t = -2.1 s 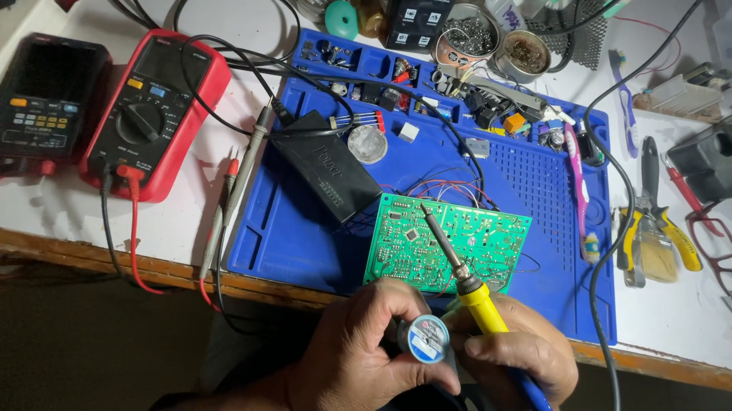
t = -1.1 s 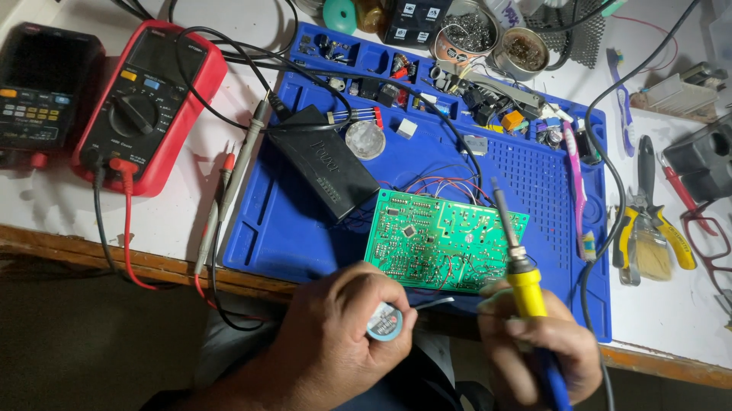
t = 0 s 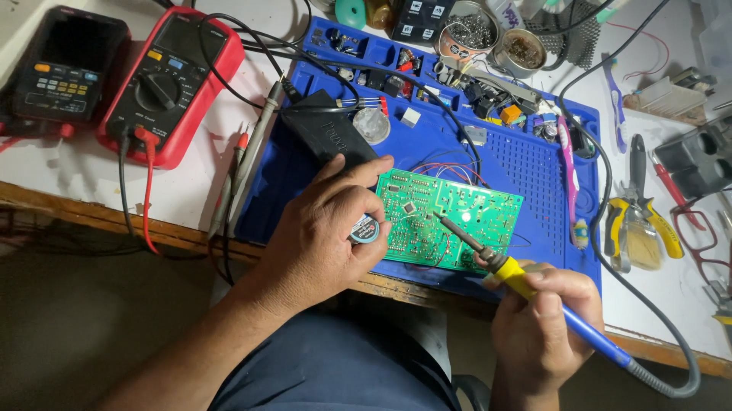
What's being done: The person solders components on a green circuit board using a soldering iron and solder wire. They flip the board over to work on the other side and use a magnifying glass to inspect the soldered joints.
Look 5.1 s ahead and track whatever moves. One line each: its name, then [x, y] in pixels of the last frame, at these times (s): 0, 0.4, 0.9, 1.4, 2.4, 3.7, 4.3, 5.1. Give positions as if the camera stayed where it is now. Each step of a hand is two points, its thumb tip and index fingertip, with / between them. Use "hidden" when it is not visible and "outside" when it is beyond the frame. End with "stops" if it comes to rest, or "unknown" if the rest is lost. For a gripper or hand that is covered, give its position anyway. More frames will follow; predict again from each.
yellow and blue soldering iron: [519, 281] [503, 276] [501, 275] [500, 275] [499, 274] [497, 278] [495, 279] [487, 282]
small blue solder wire spool: [364, 228] [366, 233] [373, 232] [376, 230] [379, 232] [386, 235] stops
right hand: [545, 297]/[534, 285] [523, 288]/[523, 271] [516, 289]/[517, 277] [519, 293]/[520, 277] [519, 293]/[519, 277] [515, 295]/[518, 283] [514, 296]/[515, 284] [501, 301]/[508, 288]

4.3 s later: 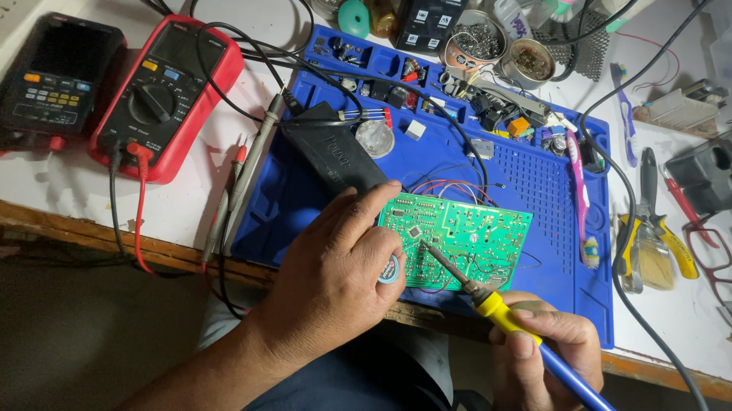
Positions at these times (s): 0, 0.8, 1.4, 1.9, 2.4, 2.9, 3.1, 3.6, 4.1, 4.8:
yellow and blue soldering iron: [502, 317] [494, 320] [492, 322] [492, 322] [494, 322] [494, 322] [494, 322] [495, 321] [493, 322] [484, 329]
right hand: [524, 338]/[524, 323] [510, 343]/[517, 328] [504, 345]/[511, 333] [506, 344]/[513, 332] [508, 345]/[515, 330] [507, 344]/[514, 331] [508, 345]/[514, 332] [514, 342]/[518, 331] [508, 347]/[515, 334] [483, 353]/[498, 340]

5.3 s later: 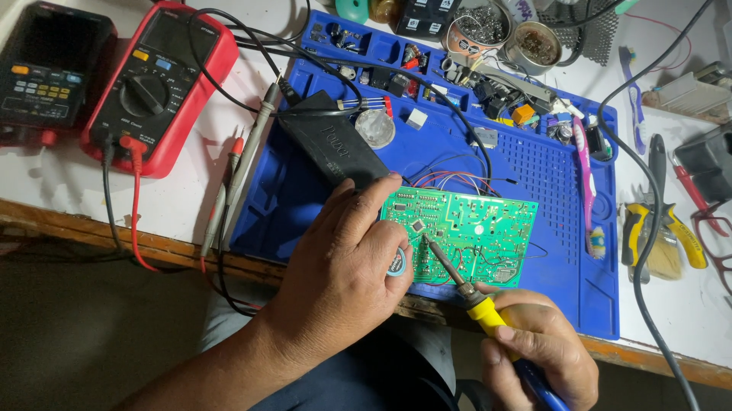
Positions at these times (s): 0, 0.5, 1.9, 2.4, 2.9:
yellow and blue soldering iron: [489, 321] [487, 318] hidden hidden [603, 337]
small blue solder wire spool: [397, 263] [396, 264] [471, 138] [461, 179] [461, 179]
left hand: [398, 242]/[393, 249] [400, 243]/[391, 249] [445, 154]/[461, 128] [159, 104]/[163, 46] [128, 227]/[128, 209]

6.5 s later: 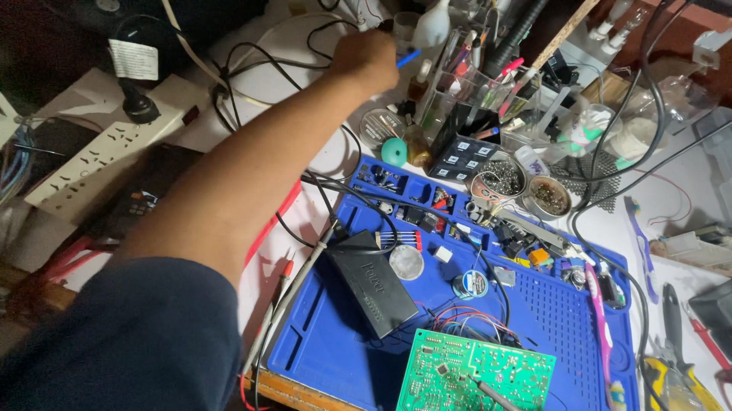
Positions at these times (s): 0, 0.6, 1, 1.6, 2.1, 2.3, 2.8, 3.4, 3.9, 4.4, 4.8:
yellow and blue soldering iron: [508, 404] outside outside outside outside outside outside outside outside outside outside
blue desoldering pump: [403, 62] [359, 341] outside outside outside outside outside outside outside outside outside
left hand: [382, 72]/[384, 72] [365, 362]/[388, 316] outside/[357, 348] outside/[364, 355] outside/[377, 379] outside/[380, 388] [341, 403]/outside outside outside outside outside
right hand: outside/[729, 402] outside outside outside outside outside outside outside outside outside outside

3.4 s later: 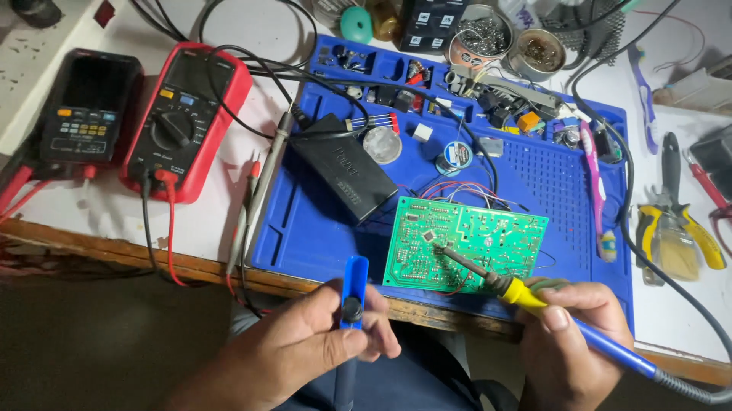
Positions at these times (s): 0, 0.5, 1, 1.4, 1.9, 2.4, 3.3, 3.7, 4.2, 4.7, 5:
yellow and blue soldering iron: [527, 298] [526, 303] [526, 304] [532, 304] [545, 302] [522, 211] [524, 311] [515, 312] [510, 312] stops
blue desoldering pump: [350, 326] [372, 299] [374, 289] [370, 272] [180, 323] [175, 288] [389, 214] [406, 174] [425, 170] [445, 165] [458, 174]
left hand: [359, 333]/[382, 311] [379, 324]/[379, 294] [386, 313]/[380, 279] [372, 290]/[371, 257] [142, 311]/[207, 309] [163, 269]/[195, 257] [410, 230]/[414, 188] [433, 188]/[425, 151] [452, 181]/[443, 149] [469, 178]/[461, 148] [476, 187]/[477, 163]
right hand: [552, 315]/[552, 299] [552, 316]/[550, 300] [553, 320]/[551, 302] [559, 318]/[557, 300] [576, 318]/[567, 299] [553, 228]/[545, 243] [516, 329]/[540, 318] [506, 327]/[530, 321] [502, 324]/[526, 320] stops

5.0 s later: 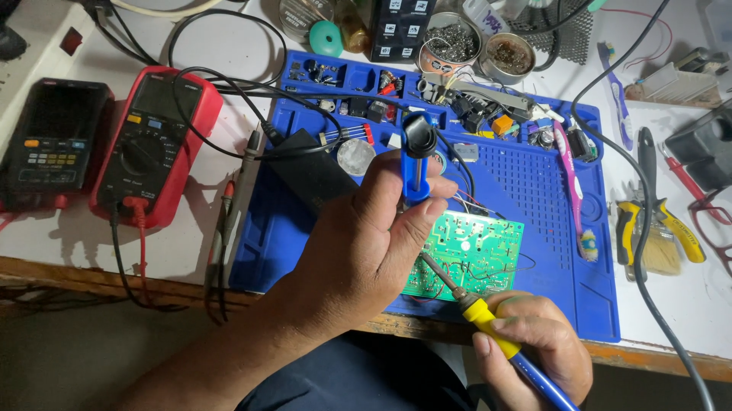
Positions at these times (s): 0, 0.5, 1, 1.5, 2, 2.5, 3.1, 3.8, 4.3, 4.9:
yellow and blue soldering iron: [486, 321] [491, 321] [484, 321] [482, 319] [483, 325] [480, 324] [483, 324] [487, 332] [486, 331] [505, 325]
blue desoldering pump: [415, 192] [228, 230] [119, 351] [166, 326] [315, 322] [339, 269] [394, 194] [322, 209] [365, 223] [367, 231]
left hand: [433, 205]/[435, 179] [235, 240]/[246, 188] [63, 312]/[143, 351] [158, 318]/[189, 292] [327, 323]/[343, 302] [361, 297]/[373, 264] [422, 214]/[415, 185] [337, 214]/[352, 183] [386, 228]/[390, 224] [390, 241]/[387, 224]
right hand: [477, 335]/[500, 330] [487, 338]/[508, 332] [478, 335]/[500, 333] [477, 335]/[497, 333] [475, 340]/[497, 336] [472, 339]/[494, 334] [474, 342]/[496, 334] [481, 346]/[504, 342] [478, 346]/[499, 341] [510, 344]/[528, 330]

